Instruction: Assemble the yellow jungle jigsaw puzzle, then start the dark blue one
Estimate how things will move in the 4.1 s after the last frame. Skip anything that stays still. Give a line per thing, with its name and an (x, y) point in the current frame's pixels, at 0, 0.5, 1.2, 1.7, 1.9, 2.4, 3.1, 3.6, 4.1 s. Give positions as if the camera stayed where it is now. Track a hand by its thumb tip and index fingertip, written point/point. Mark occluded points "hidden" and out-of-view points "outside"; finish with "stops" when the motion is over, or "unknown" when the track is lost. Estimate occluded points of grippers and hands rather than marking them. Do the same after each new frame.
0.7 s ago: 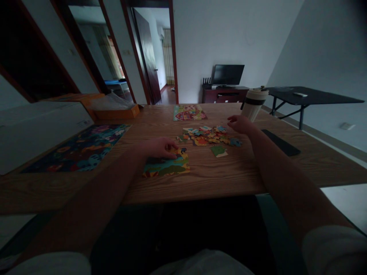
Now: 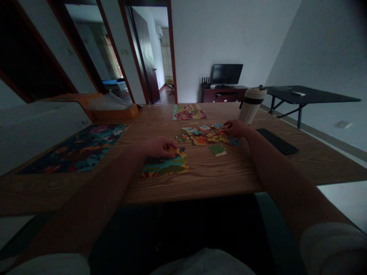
yellow puzzle piece: hidden (223, 136) (218, 128) (190, 155) (191, 158) (190, 160) (190, 160) (189, 162) (189, 166)
right hand: (222, 132)/(223, 127) (222, 142)/(221, 132) (218, 130)/(217, 122) (194, 164)/(185, 149) (197, 167)/(187, 154) (195, 169)/(190, 157) (195, 169)/(190, 157) (194, 170)/(189, 160) (209, 127)/(210, 126)

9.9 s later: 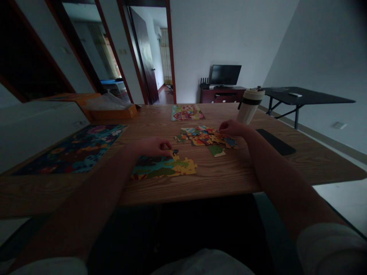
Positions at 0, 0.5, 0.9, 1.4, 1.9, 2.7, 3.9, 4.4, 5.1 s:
green and blue puzzle piece: hidden hidden hidden hidden hidden hidden (198, 131) (186, 151) (221, 114)
right hand: (219, 133)/(219, 134) (221, 132)/(221, 135) (201, 139)/(198, 131) (198, 143)/(201, 141) (208, 133)/(208, 129) (220, 123)/(217, 123) (198, 134)/(196, 130) (187, 149)/(185, 144) (220, 109)/(216, 106)

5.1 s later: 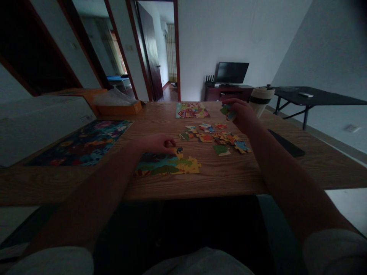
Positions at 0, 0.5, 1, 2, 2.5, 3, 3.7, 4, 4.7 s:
partly assembled jungle puzzle: (161, 163) (161, 163) (161, 163) (161, 163) (161, 163) (161, 163) (161, 163) (161, 163) (173, 161)
green and blue puzzle piece: (228, 112) (223, 114) (223, 135) hidden hidden hidden hidden hidden hidden
multicolored puzzle piece: hidden hidden hidden (209, 131) (208, 126) (233, 139) hidden hidden hidden
orange patterned puzzle piece: hidden hidden hidden hidden hidden hidden (216, 122) (177, 132) (172, 142)
right hand: (227, 107)/(223, 104) (221, 112)/(221, 105) (224, 143)/(218, 134) (208, 141)/(205, 130) (205, 133)/(205, 118) (228, 141)/(233, 137) (212, 122)/(213, 119) (174, 136)/(172, 127) (188, 169)/(180, 163)

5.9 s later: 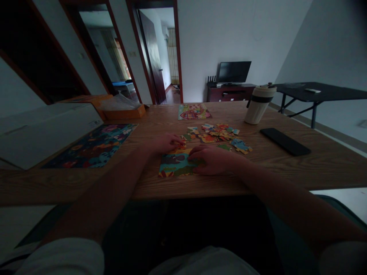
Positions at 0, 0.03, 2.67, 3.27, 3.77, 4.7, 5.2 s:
orange patterned puzzle piece: (181, 143) (181, 143) (181, 146) (177, 147) (170, 144) (176, 145) (180, 144)
right hand: (196, 171)/(189, 164) (196, 171)/(189, 164) (192, 147)/(193, 141) (186, 148)/(176, 135) (188, 145)/(183, 137) (189, 145)/(184, 138) (211, 118)/(209, 114)

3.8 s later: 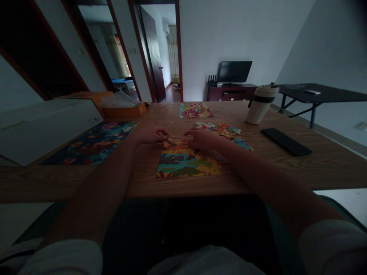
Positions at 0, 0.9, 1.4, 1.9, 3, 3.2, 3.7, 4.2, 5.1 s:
orange patterned puzzle piece: (171, 143) (177, 144) (182, 143) stops
red and yellow puzzle piece: hidden hidden hidden hidden (224, 135) (221, 134) (196, 133) (186, 139) (192, 131)
left hand: (168, 140)/(168, 138) (173, 149)/(175, 143) (180, 147)/(180, 137) (194, 157)/(192, 140) (186, 145)/(187, 135) (186, 144)/(187, 136) (194, 139)/(196, 128) (191, 144)/(194, 132) (188, 137)/(188, 123)
right hand: (189, 144)/(184, 136) (190, 144)/(185, 137) (213, 118)/(211, 113) (230, 123)/(229, 122) (222, 141)/(221, 140) (220, 137)/(218, 139) (196, 125)/(194, 129) (192, 135)/(191, 131) (196, 132)/(194, 125)

